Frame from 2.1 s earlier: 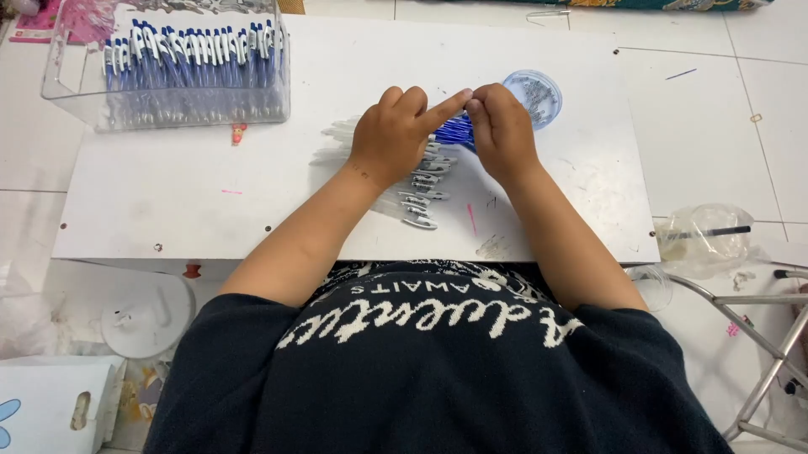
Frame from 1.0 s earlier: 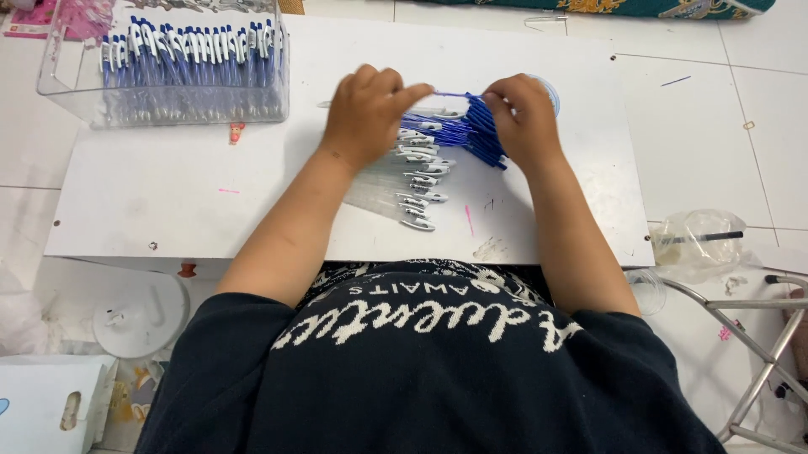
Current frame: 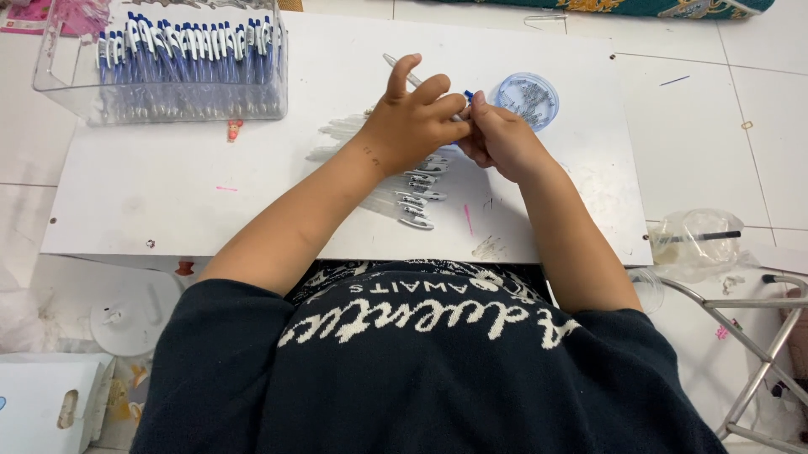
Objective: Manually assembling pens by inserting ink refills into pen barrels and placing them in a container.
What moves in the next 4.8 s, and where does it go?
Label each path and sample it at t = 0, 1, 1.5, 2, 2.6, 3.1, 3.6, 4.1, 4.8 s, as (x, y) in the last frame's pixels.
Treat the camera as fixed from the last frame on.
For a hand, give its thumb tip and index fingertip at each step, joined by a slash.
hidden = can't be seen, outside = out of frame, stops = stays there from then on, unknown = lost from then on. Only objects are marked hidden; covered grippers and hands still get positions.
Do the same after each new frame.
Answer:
clear pen barrel with white clip: (422, 86) (389, 133) hidden hidden hidden hidden hidden hidden hidden
clear pen barrel with white clip: hidden hidden hidden hidden hidden (407, 116) (379, 96) (387, 99) (353, 81)
dark blue pen plunger: hidden hidden hidden hidden hidden (469, 114) (512, 84) hidden hidden
blue ink refill: hidden hidden hidden hidden hidden hidden (432, 96) (434, 104) (438, 113)
left hand: (445, 106)/(452, 129) (408, 148)/(433, 136) outside (220, 68)/(214, 67) (312, 33)/(316, 21) (441, 118)/(469, 90) (392, 105)/(433, 95) (402, 113)/(446, 107) (375, 83)/(416, 72)
right hand: (474, 90)/(460, 134) (526, 91)/(517, 88) (552, 84)/(542, 84) (547, 89)/(551, 73) (540, 73)/(540, 67) (452, 115)/(461, 111) (531, 81)/(529, 88) (475, 117)/(485, 96) (471, 113)/(457, 106)

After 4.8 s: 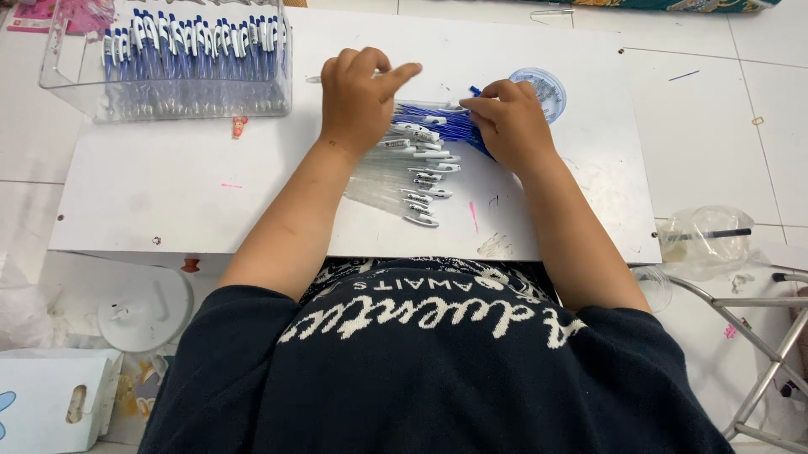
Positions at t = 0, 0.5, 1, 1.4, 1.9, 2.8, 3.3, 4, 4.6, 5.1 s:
clear pen barrel with white clip: (356, 78) (415, 99) (369, 117) (380, 129) (380, 129) hidden hidden hidden hidden hidden
clear pen barrel with white clip: hidden hidden hidden hidden hidden (413, 115) (377, 101) (361, 109) (401, 95) (399, 96)
dark blue pen plunger: hidden hidden hidden hidden hidden (467, 116) (511, 97) hidden hidden hidden
blue ink refill: hidden hidden hidden hidden hidden hidden (431, 95) (473, 96) hidden hidden
left hand: (377, 80)/(419, 68) (450, 117)/(464, 135) (391, 124)/(426, 109) (405, 119)/(416, 103) (237, 65)/(238, 66) (448, 128)/(443, 109) (388, 112)/(428, 94) (380, 101)/(415, 90) (444, 108)/(454, 124) (426, 115)/(462, 117)
right hand: (476, 110)/(461, 103) (470, 96)/(476, 136) (530, 78)/(524, 92) (523, 86)/(522, 86) (548, 79)/(543, 87) (465, 114)/(460, 114) (520, 95)/(516, 97) (515, 98)/(508, 102) (473, 98)/(448, 113) (465, 95)/(462, 128)

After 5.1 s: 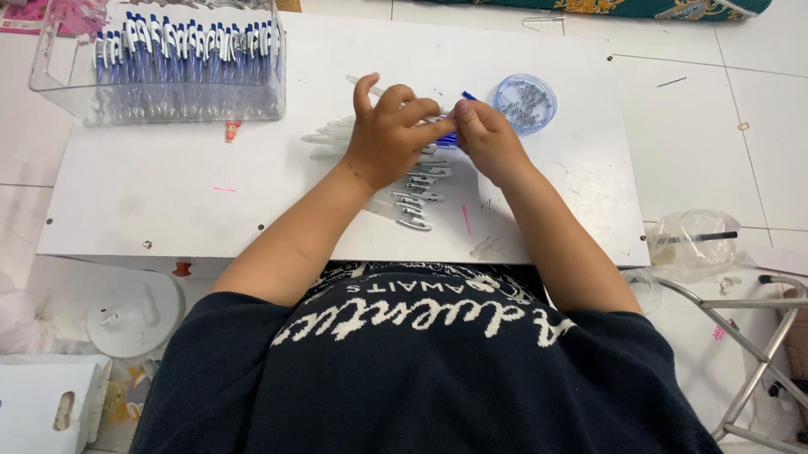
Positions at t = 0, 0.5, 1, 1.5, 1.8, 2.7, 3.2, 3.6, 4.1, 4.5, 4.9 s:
clear pen barrel with white clip: (394, 100) (383, 121) (387, 118) (387, 118) (387, 118) hidden hidden hidden hidden hidden hidden
clear pen barrel with white clip: hidden hidden hidden (217, 14) (255, 35) (402, 120) (404, 117) (380, 110) (391, 118) (374, 98) (377, 105)
dark blue pen plunger: hidden hidden hidden hidden hidden (462, 112) (467, 110) (502, 89) hidden hidden hidden
blue ink refill: hidden hidden hidden hidden hidden hidden hidden (429, 98) (453, 91) (471, 86) (441, 118)
left hand: (421, 118)/(456, 121) (428, 137)/(435, 124) (242, 65)/(211, 66) (217, 37)/(208, 18) (325, 7)/(328, 10) (425, 121)/(449, 109) (417, 121)/(450, 108) (404, 108)/(434, 95) (417, 126)/(451, 111) (394, 103)/(426, 88) (400, 105)/(428, 87)
right hand: (458, 99)/(456, 132) (512, 94)/(512, 101) (535, 86)/(534, 91) (557, 71)/(554, 73) (516, 77)/(518, 66) (469, 105)/(469, 113) (482, 100)/(483, 124) (532, 79)/(524, 107) (468, 127)/(468, 107) (516, 88)/(508, 90) (473, 122)/(465, 123)

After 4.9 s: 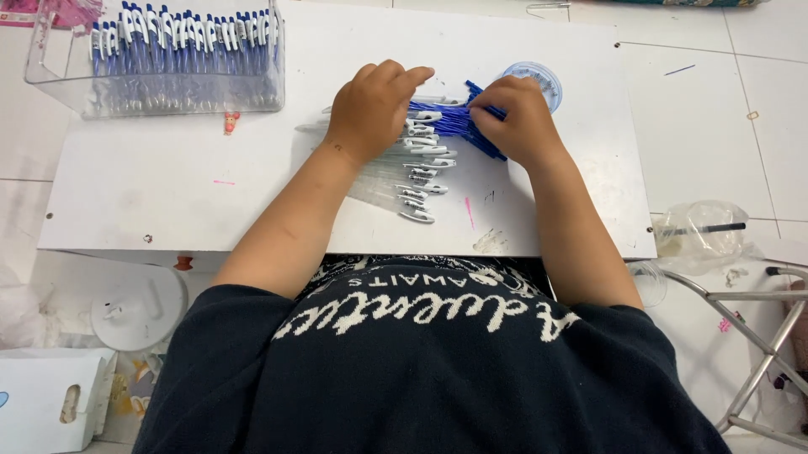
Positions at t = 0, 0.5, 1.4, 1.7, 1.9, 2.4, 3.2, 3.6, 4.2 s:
clear pen barrel with white clip: (376, 93) (407, 91) (391, 109) (390, 117) (388, 121) hidden hidden hidden hidden
clear pen barrel with white clip: hidden hidden hidden hidden hidden hidden hidden (411, 66) (407, 113)
left hand: (400, 93)/(428, 74) (441, 107)/(446, 132) (406, 112)/(439, 100) (429, 120)/(442, 114) (429, 128)/(439, 121) (429, 115)/(426, 102) (234, 51)/(225, 54) (441, 83)/(454, 33) (420, 120)/(454, 104)
right hand: (475, 110)/(467, 111) (468, 89)/(459, 134) (506, 84)/(500, 73) (529, 90)/(521, 84) (521, 96)/(515, 89) (531, 80)/(527, 79) (580, 62)/(587, 46) (488, 90)/(490, 77) (465, 108)/(467, 110)

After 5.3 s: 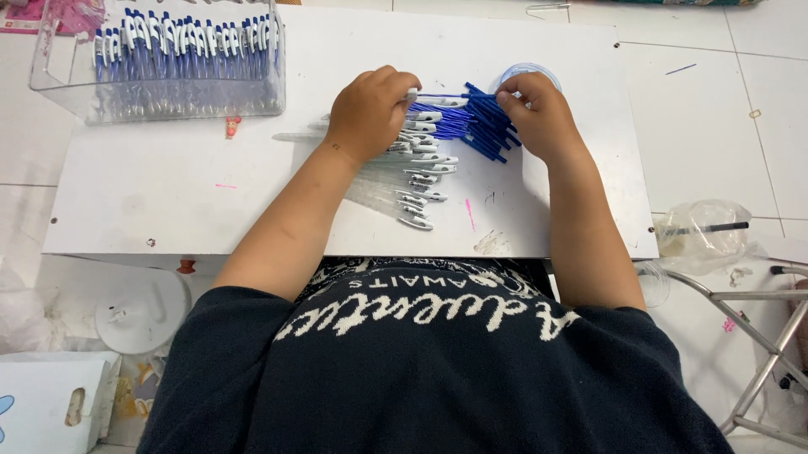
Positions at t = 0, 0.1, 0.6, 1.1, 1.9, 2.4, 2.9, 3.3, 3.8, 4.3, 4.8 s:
clear pen barrel with white clip: (372, 103) (369, 101) (344, 107) (406, 97) (411, 95) (387, 120) hidden hidden hidden hidden hidden
clear pen barrel with white clip: hidden hidden hidden hidden hidden hidden hidden hidden hidden (411, 101) (399, 112)
left hand: (401, 97)/(417, 91) (408, 98)/(412, 87) (383, 107)/(386, 105) (437, 102)/(449, 107) (439, 96)/(461, 110) (424, 142)/(430, 132) outside (244, 75)/(239, 79) (239, 56)/(234, 57) (450, 112)/(440, 80) (408, 110)/(450, 100)
right hand: (503, 93)/(497, 96) (507, 91)/(501, 93) (511, 112)/(511, 112) (506, 71)/(464, 88) (480, 82)/(490, 130) (522, 69)/(532, 88) (538, 62)/(539, 83) (527, 73)/(534, 70) (551, 74)/(542, 68) (467, 103)/(459, 90) (475, 103)/(467, 100)

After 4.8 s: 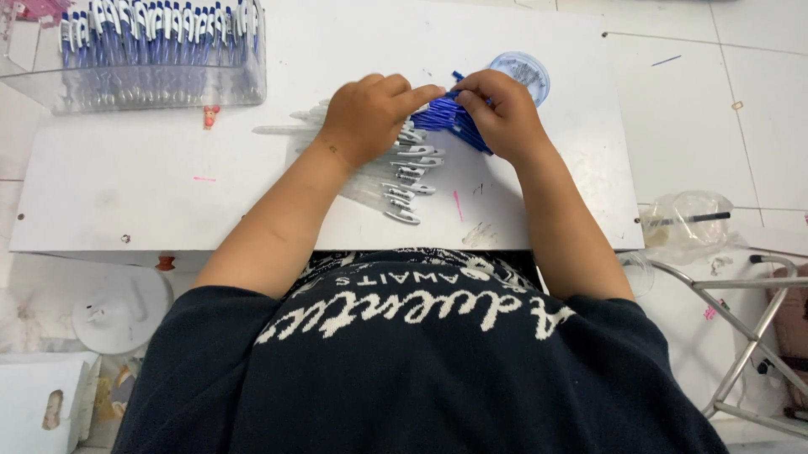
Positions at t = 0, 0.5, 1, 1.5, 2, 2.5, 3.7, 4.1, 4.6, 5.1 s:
clear pen barrel with white clip: (385, 103) (356, 94) (370, 96) (338, 82) (388, 64) (378, 100) hidden hidden hidden hidden
dark blue pen plunger: (454, 93) (488, 83) hidden hidden hidden hidden hidden hidden hidden hidden
left hand: (395, 102)/(439, 92) (379, 94)/(412, 80) (399, 100)/(430, 97) (358, 85)/(401, 71) (415, 91)/(442, 108) (405, 101)/(425, 95) (150, 14)/outside (149, 41)/(135, 45) (209, 60)/(175, 51) unknown
right hand: (464, 95)/(455, 92) (513, 85)/(507, 95) (453, 107)/(453, 99) (464, 91)/(456, 92) (457, 72)/(437, 125) (490, 54)/(465, 104) (564, 52)/(561, 53) (553, 54)/(548, 68) (541, 62)/(540, 79) (534, 53)/(526, 42)

